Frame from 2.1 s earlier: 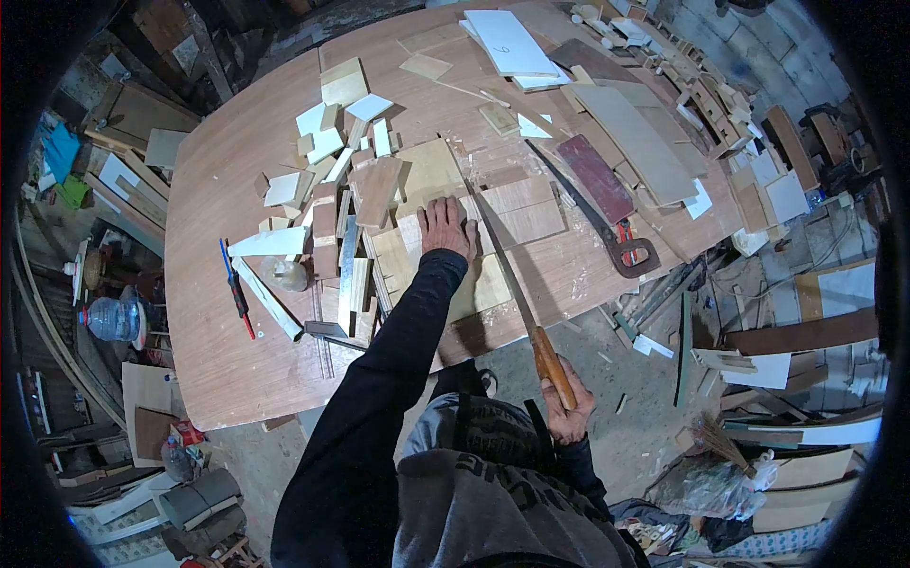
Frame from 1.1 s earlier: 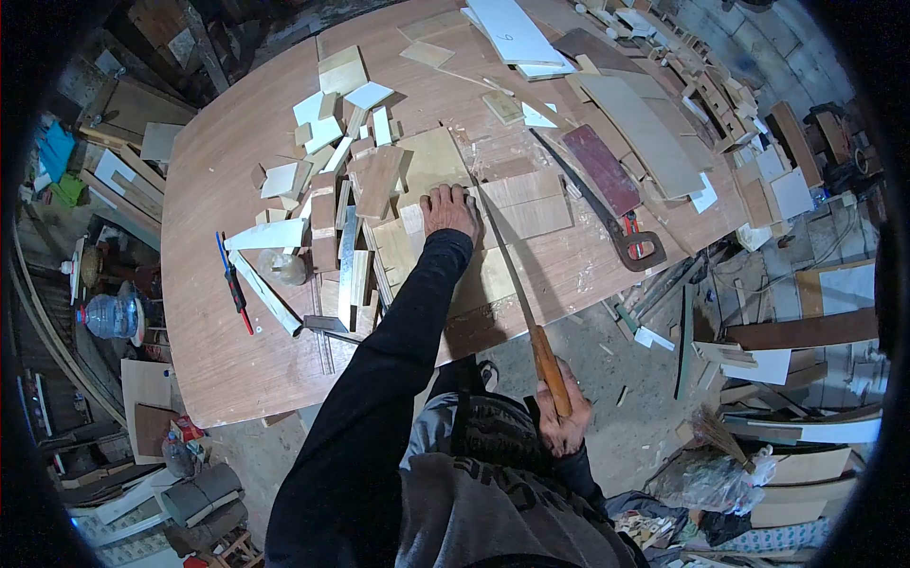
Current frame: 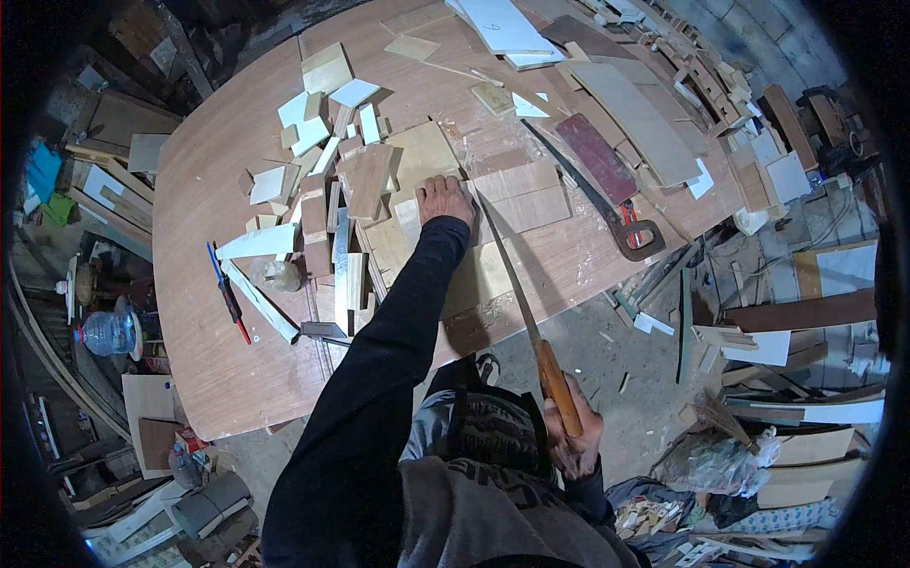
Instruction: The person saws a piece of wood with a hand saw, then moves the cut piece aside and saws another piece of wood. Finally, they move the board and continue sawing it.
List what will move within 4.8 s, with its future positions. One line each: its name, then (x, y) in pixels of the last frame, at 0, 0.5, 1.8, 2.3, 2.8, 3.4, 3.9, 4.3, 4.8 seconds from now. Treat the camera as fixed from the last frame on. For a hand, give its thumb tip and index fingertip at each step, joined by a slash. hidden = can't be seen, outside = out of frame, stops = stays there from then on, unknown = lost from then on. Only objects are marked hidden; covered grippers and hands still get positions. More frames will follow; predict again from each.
hand saw with wooden handle: (533, 331) (521, 282) (546, 332) (536, 322) (539, 315) (532, 300) (518, 269) (532, 302) (542, 328)
left hand: (462, 189)/(451, 184) (466, 187)/(456, 185) (460, 184)/(450, 182) (461, 185)/(450, 183) (458, 179)/(448, 178) (462, 181)/(451, 177) (456, 181)/(449, 175) (470, 212)/(457, 180) (476, 229)/(464, 193)
right hand: (547, 395)/(563, 360) (538, 359)/(552, 320) (563, 405)/(579, 372) (547, 399)/(561, 364) (554, 390)/(572, 352) (548, 366)/(562, 328) (537, 342)/(548, 303) (545, 374)/(557, 338) (551, 392)/(569, 360)

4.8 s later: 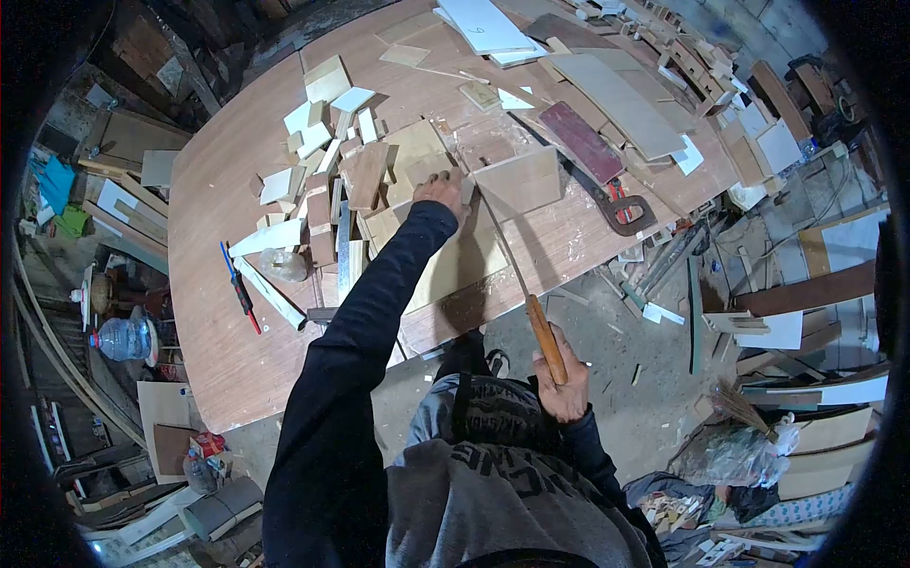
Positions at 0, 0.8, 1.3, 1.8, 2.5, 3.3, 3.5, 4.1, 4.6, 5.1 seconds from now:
hand saw with wooden handle: (526, 291) (537, 286) (548, 296) (532, 254) (537, 230) (526, 211) (511, 231) (561, 206) (527, 236) (520, 239)
rectangular plywood board with pencil lines: (481, 195) (482, 185) (481, 171) (484, 166) (483, 166) (479, 157) stops
left hand: (466, 211)/(453, 178) (462, 192)/(453, 167) (460, 185)/(450, 158) (461, 183)/(452, 155) (464, 184)/(454, 159) (461, 175)/(451, 151) stops
right hand: (540, 356)/(555, 322) (556, 353)/(566, 322) (566, 364)/(580, 331) (547, 313)/(556, 282) (548, 294)/(559, 260) (537, 274)/(544, 245) (524, 290)/(537, 260) (562, 267)/(574, 241) (549, 307)/(560, 270) (540, 299)/(547, 272)

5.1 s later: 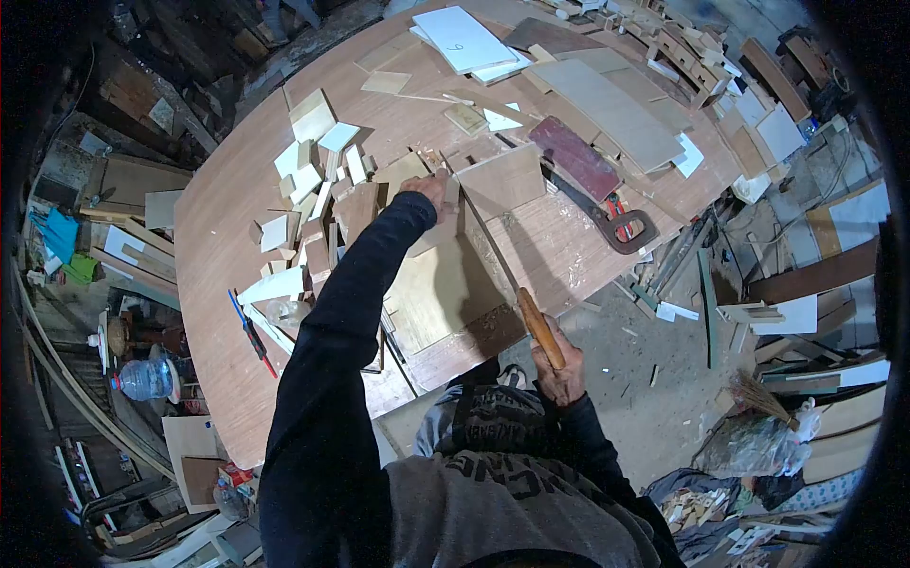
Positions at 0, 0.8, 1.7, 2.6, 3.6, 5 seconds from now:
hand saw with wooden handle: (513, 283) (535, 316) (542, 334) (513, 269) (514, 269) (560, 340)
right hand: (537, 343)/(543, 313) (564, 388)/(573, 352) (594, 388)/(565, 371) (542, 331)/(547, 301) (535, 323)/(543, 295) (583, 411)/(597, 382)

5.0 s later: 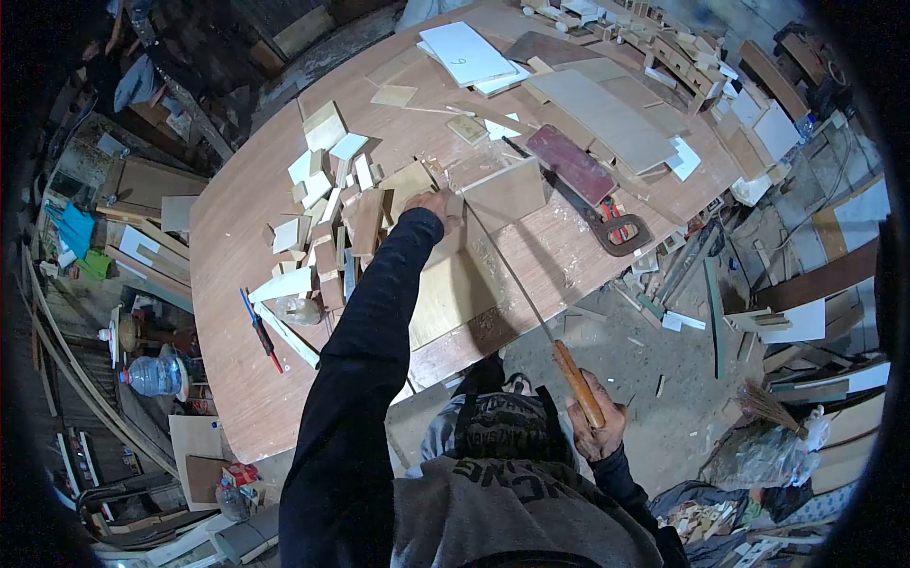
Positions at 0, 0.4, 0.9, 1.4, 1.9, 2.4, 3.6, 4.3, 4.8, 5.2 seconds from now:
hand saw with wooden handle: (547, 331) (564, 323) (572, 301) (572, 289) (544, 253) (536, 241) (585, 282) (593, 274) (579, 282) (576, 295)
rectangular plywood board with pencil lines: (472, 203) (451, 208) (473, 248) (477, 252) (440, 211) (433, 184) (466, 242) (510, 222) (504, 220) (463, 222)
small square plywood piece: hidden hidden (418, 207) (418, 207) (418, 207) hidden hidden (452, 227) (423, 239) (393, 235)
left hand: (457, 222)/(444, 197) (432, 225)/(419, 208) (487, 289)/(470, 260) (496, 291)/(453, 252) (475, 224)/(415, 212) (463, 205)/(410, 185) (507, 257)/(443, 249) (538, 248)/(477, 217) (525, 244)/(466, 213) (499, 242)/(436, 223)
right hand: (570, 402)/(585, 373) (593, 395)/(605, 366) (595, 374)/(609, 349) (593, 357)/(603, 335) (569, 320)/(577, 293) (559, 301)/(564, 276) (616, 343)/(618, 319) (608, 343)/(617, 315) (595, 359)/(602, 333) (586, 376)/(601, 345)

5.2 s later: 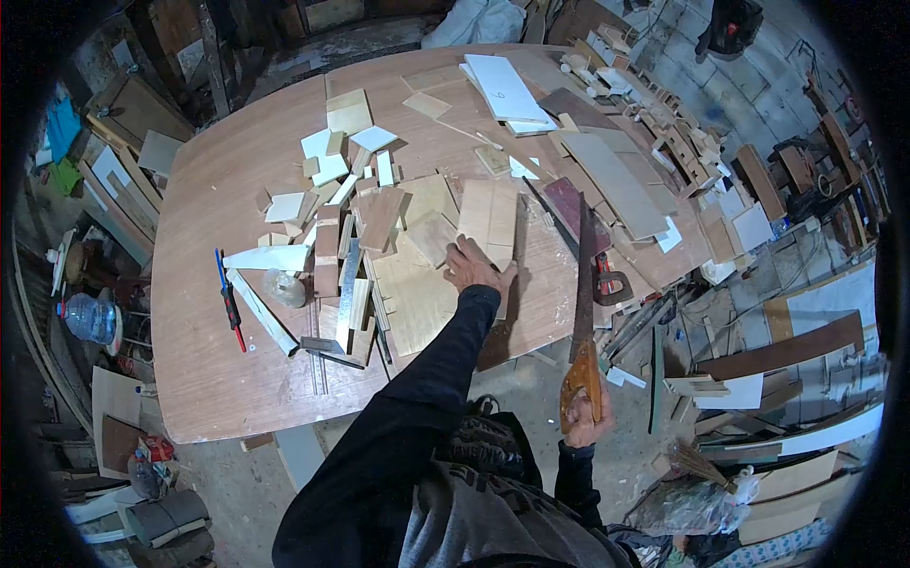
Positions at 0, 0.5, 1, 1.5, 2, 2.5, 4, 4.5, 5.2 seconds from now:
hand saw with wooden handle: (583, 328) (549, 325) (545, 323) (521, 318) (512, 316) (512, 318) (512, 331) (511, 332) (512, 322)
rectangular plywood board with pencil lines: (486, 243) (467, 250) (457, 244) (453, 241) (462, 247) stops
left hand: (514, 269)/(460, 238) (496, 282)/(444, 246) (478, 258)/(434, 245) (468, 255)/(436, 243) (469, 259)/(444, 242) (470, 260)/(443, 241) (465, 261)/(451, 240) stops
right hand: (584, 397)/(595, 373) (560, 393)/(568, 367) (557, 390)/(562, 364) (540, 377)/(550, 355) (532, 373)/(540, 348) (532, 375)/(543, 349) (529, 390)/(539, 365) (529, 391)/(538, 364) (530, 382)/(540, 350)

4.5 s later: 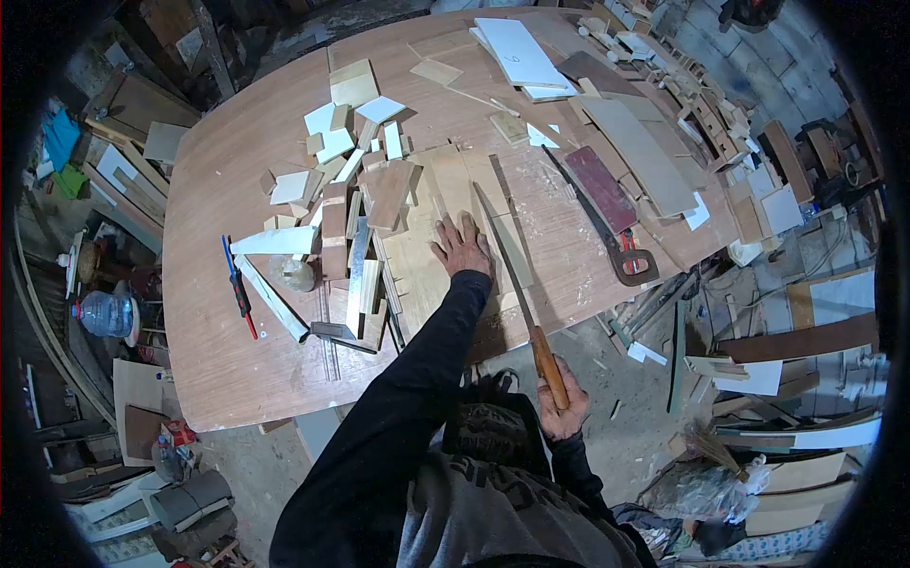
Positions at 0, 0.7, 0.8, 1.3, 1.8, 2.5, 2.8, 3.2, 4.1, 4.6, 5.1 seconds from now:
hand saw with wooden handle: (529, 319) (530, 311) (530, 313) (529, 314) (545, 296) (526, 302) (520, 305) (530, 325) (532, 345) (539, 355) (517, 282)
right hand: (546, 383)/(557, 356) (547, 376)/(560, 343) (544, 378)/(558, 346) (541, 376)/(555, 346) (549, 358)/(562, 323) (536, 362)/(545, 332) (529, 363)/(540, 336) (537, 383)/(546, 358) (543, 398)/(546, 377) (547, 408)/(551, 387) (528, 333)/(539, 309)

